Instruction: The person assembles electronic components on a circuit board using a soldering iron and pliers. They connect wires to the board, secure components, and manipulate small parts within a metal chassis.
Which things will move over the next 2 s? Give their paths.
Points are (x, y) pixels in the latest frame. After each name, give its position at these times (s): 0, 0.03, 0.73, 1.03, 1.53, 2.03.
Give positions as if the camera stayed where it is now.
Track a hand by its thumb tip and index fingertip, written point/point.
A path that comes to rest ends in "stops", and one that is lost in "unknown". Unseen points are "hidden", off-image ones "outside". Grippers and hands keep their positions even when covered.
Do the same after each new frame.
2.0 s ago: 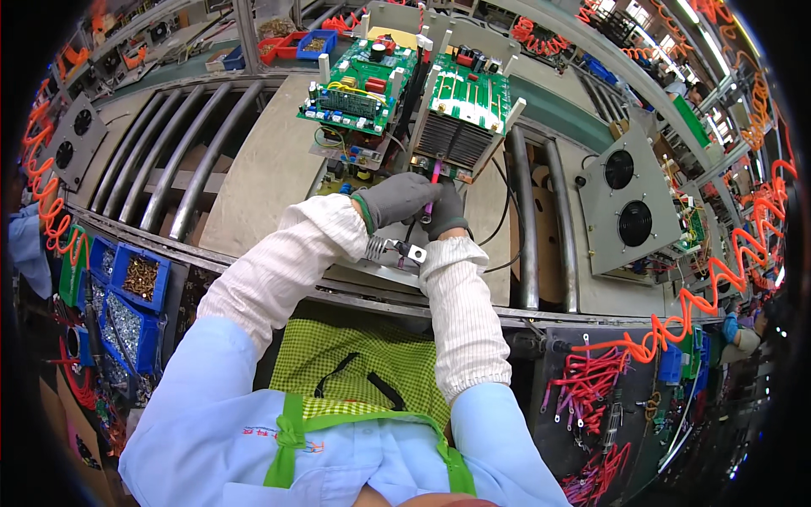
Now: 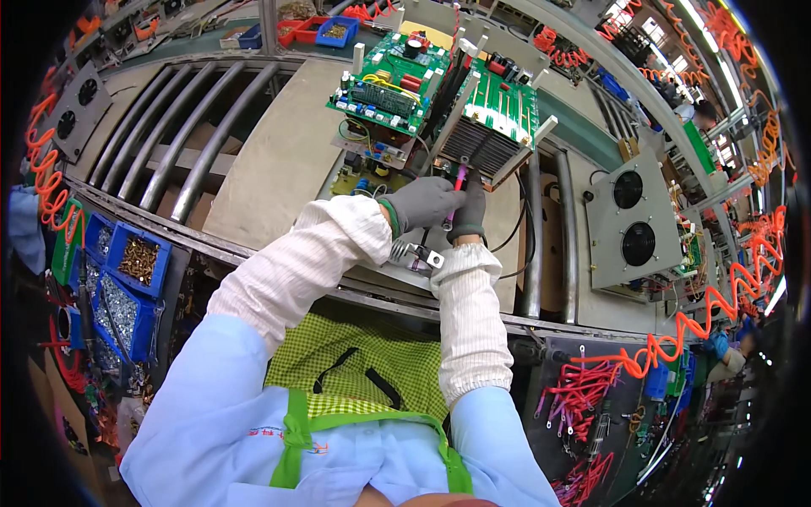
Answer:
left hand: (464, 199)/(451, 208) (466, 201)/(452, 208) (473, 202)/(462, 211) (461, 205)/(456, 207) (449, 215)/(445, 212) (443, 221)/(441, 219)
right hand: (465, 173)/(456, 171) (463, 173)/(455, 170) (472, 178)/(468, 172) (470, 173)/(453, 166) (488, 168)/(462, 169) (464, 174)/(452, 178)

